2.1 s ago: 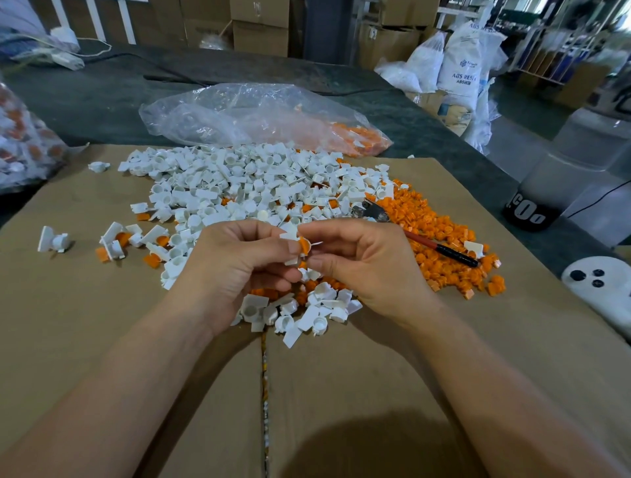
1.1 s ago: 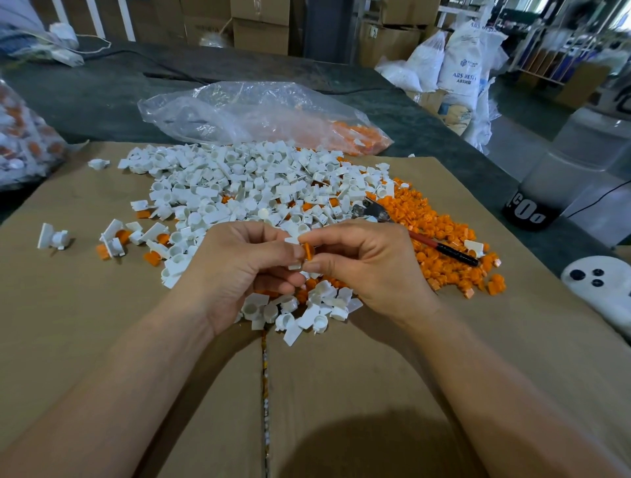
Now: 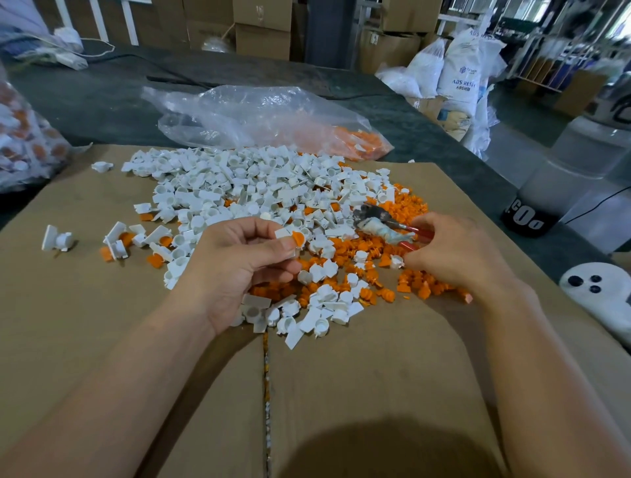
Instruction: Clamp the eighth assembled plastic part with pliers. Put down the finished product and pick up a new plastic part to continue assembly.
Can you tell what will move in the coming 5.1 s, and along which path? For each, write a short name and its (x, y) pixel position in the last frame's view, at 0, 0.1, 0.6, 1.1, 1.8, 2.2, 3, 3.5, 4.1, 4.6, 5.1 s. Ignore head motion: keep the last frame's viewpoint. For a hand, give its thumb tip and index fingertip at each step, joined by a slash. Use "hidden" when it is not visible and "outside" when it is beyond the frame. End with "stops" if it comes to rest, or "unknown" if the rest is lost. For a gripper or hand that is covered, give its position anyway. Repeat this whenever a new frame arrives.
pliers with red and black taped handles: (406, 235) (398, 221) (349, 231) (338, 241) (340, 251) (337, 254) (378, 223) (412, 226) (405, 236) (401, 243) (414, 239)
white plastic part with orange insert: (292, 237) (290, 235) (269, 213) (267, 212) (268, 218) (265, 223) (237, 198) (182, 215) (120, 234) stops
left hand: (295, 247)/(290, 239) (296, 247)/(289, 239) (275, 218)/(272, 217) (274, 219)/(270, 216) (273, 222)/(270, 222) (269, 228)/(265, 226) (239, 201)/(242, 201) unknown
right hand: (402, 255)/(404, 217) (401, 242)/(394, 202) (341, 246)/(342, 205) (328, 261)/(328, 224) (324, 270)/(328, 258) (322, 273)/(334, 271) (359, 240)/(370, 222) (387, 241)/(413, 214) (375, 252)/(406, 233) (364, 259)/(401, 239) (377, 224)/(398, 207)

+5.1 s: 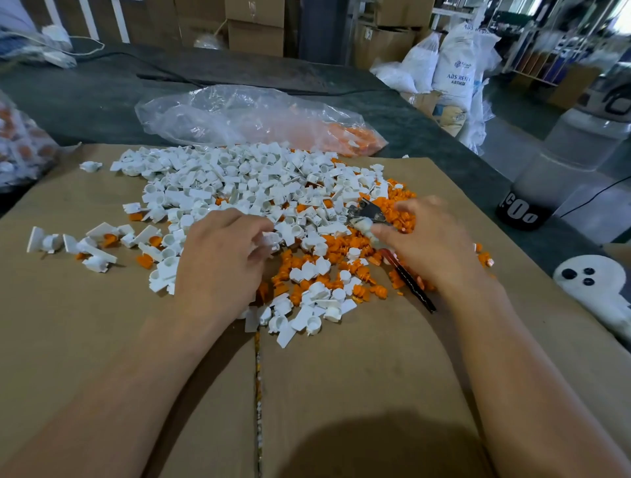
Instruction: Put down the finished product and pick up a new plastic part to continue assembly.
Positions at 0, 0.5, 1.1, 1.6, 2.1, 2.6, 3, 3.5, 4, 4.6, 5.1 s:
small white plastic part: hidden (295, 247) (295, 237) (296, 244) (294, 248) (294, 258) (295, 252) (293, 237) (292, 234) (287, 236) (287, 240)
small orange plastic insert: hidden hidden (328, 235) (307, 240) (306, 244) (304, 255) (303, 256) (299, 246) (301, 246) (298, 244) (298, 250)
left hand: (260, 243)/(265, 229) (310, 257)/(299, 238) (303, 254)/(303, 229) (313, 262)/(302, 241) (309, 263)/(294, 247) (312, 272)/(296, 258) (301, 259)/(311, 235) (297, 249)/(294, 230) (300, 244)/(301, 236) (296, 250)/(292, 246) (299, 254)/(293, 246)
right hand: (369, 220)/(391, 202) (333, 251)/(330, 251) (326, 229)/(328, 226) (303, 238)/(306, 238) (300, 245)/(307, 249) (303, 251)/(308, 257) (306, 250)/(301, 248) (293, 252)/(298, 224) (295, 255)/(286, 211) (297, 253)/(297, 211) (297, 257)/(295, 215)

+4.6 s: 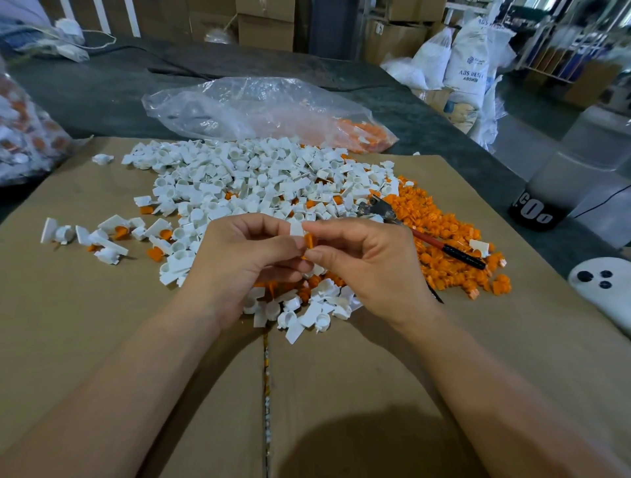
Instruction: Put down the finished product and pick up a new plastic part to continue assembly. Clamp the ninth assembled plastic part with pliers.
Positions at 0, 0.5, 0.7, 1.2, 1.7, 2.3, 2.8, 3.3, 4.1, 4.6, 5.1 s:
pliers with red and black taped handles: (414, 234) (414, 234) (414, 234) (414, 234) (414, 234) (414, 234) (414, 234) (414, 234) (414, 234) (405, 243) (411, 201)
small white plastic part: (298, 232) (298, 235) (298, 232) (296, 236) (294, 230) (294, 237) (297, 236) (298, 235) (298, 234) (283, 227) (275, 221)
small orange plastic insert: (309, 240) (309, 246) (309, 242) (311, 244) (306, 239) (309, 244) (311, 244) (312, 242) (311, 244) (297, 232) (291, 223)
left hand: (307, 246)/(303, 242) (309, 250)/(304, 242) (310, 249)/(304, 243) (308, 253)/(304, 248) (303, 250)/(301, 245) (308, 252)/(299, 247) (308, 251)/(304, 246) (311, 248)/(304, 244) (308, 252)/(307, 248) (296, 240)/(292, 228) (289, 228)/(285, 224)
right hand: (307, 250)/(309, 206) (308, 253)/(306, 211) (305, 258)/(305, 213) (306, 253)/(304, 209) (310, 255)/(301, 211) (305, 254)/(304, 207) (308, 252)/(311, 206) (312, 253)/(312, 202) (305, 256)/(302, 210) (378, 272)/(406, 234) (414, 224)/(410, 192)

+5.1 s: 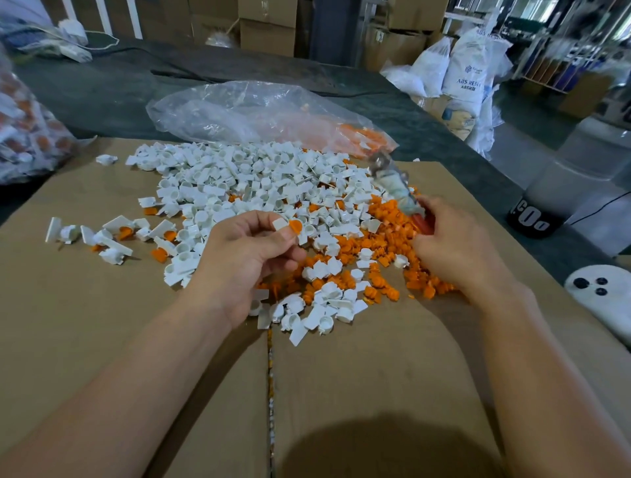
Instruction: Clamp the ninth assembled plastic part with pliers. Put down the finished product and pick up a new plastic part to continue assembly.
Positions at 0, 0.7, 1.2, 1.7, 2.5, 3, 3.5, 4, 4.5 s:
pliers with red and black taped handles: (412, 207) (336, 244) (337, 251) (335, 254) (364, 234) (402, 229) (400, 235) (403, 238) (422, 237)
small white plastic part: (282, 225) (262, 207) (267, 216) (264, 219) (212, 201) (168, 228) (120, 258) stops
small orange plastic insert: (296, 227) (275, 205) (279, 216) (275, 217) (221, 211) (194, 224) (165, 239) (135, 254) (135, 254)
left hand: (293, 231)/(290, 227) (274, 209)/(273, 208) (278, 221)/(277, 219) (276, 227)/(275, 223) (212, 200)/(221, 179) (173, 223)/(176, 199) (222, 236)/(226, 236) (217, 214)/(225, 221) (288, 237)/(299, 233)
right hand: (414, 229)/(411, 199) (322, 263)/(326, 235) (321, 275)/(337, 271) (319, 275)/(348, 274) (342, 255)/(356, 226) (377, 243)/(405, 213) (373, 249)/(407, 221) (365, 250)/(403, 237) (337, 246)/(333, 245)

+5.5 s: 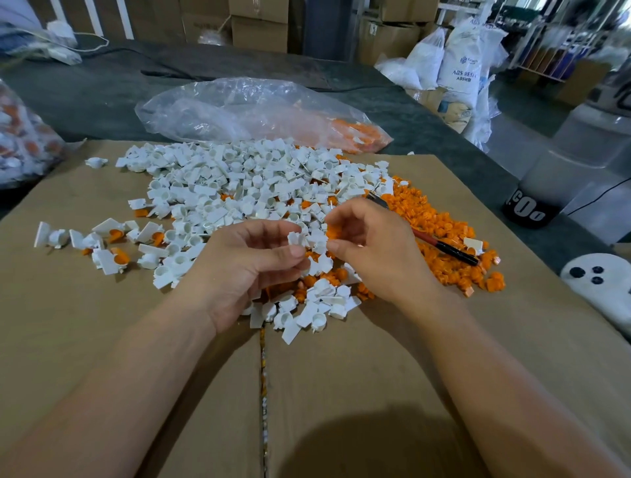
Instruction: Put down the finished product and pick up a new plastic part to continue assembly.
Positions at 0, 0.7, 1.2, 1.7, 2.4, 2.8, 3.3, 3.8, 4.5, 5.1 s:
small orange plastic insert: (332, 233) (309, 242) (309, 245) (300, 240) (302, 246) (301, 246) (303, 246) (302, 241) (307, 250) (300, 242)
left hand: (303, 258)/(304, 232) (310, 262)/(311, 233) (316, 262)/(313, 230) (298, 245)/(295, 234) (299, 254)/(296, 243) (298, 251)/(295, 243) (302, 256)/(296, 248) (299, 247)/(293, 244) (303, 255)/(300, 255) (297, 251)/(292, 245)
right hand: (322, 240)/(320, 223) (307, 238)/(311, 232) (306, 242)/(309, 242) (296, 245)/(293, 222) (302, 254)/(292, 225) (300, 252)/(290, 233) (300, 252)/(292, 227) (303, 249)/(294, 222) (305, 251)/(301, 245) (302, 261)/(291, 217)

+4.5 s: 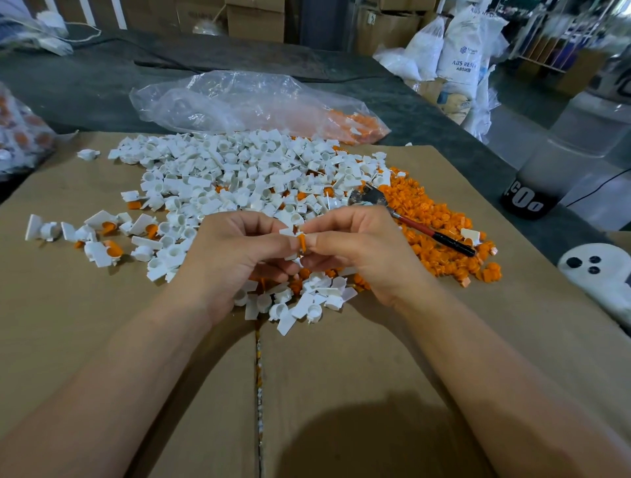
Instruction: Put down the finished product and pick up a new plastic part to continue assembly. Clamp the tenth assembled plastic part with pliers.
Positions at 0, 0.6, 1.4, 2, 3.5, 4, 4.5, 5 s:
pliers with red and black taped handles: (402, 219) (402, 219) (402, 219) (402, 219) (396, 222) (364, 194) (326, 224) (322, 232)
small white plastic part: (290, 235) (282, 225) (285, 235) (286, 230) (278, 222) (253, 202) (244, 197) (244, 197)
small orange plastic insert: (302, 241) (294, 233) (299, 242) (300, 238) (290, 227) (267, 200) (259, 195) (258, 195)
left hand: (298, 246)/(294, 246) (291, 242)/(286, 236) (297, 250)/(290, 246) (297, 247)/(291, 243) (287, 236)/(283, 229) (269, 207)/(263, 205) (258, 200)/(254, 201) (262, 201)/(252, 200)
right hand: (300, 242)/(296, 236) (296, 252)/(285, 208) (292, 248)/(284, 228) (295, 245)/(289, 223) (390, 245)/(406, 220) (351, 208)/(352, 178) (313, 240)/(313, 195) (306, 251)/(309, 242)

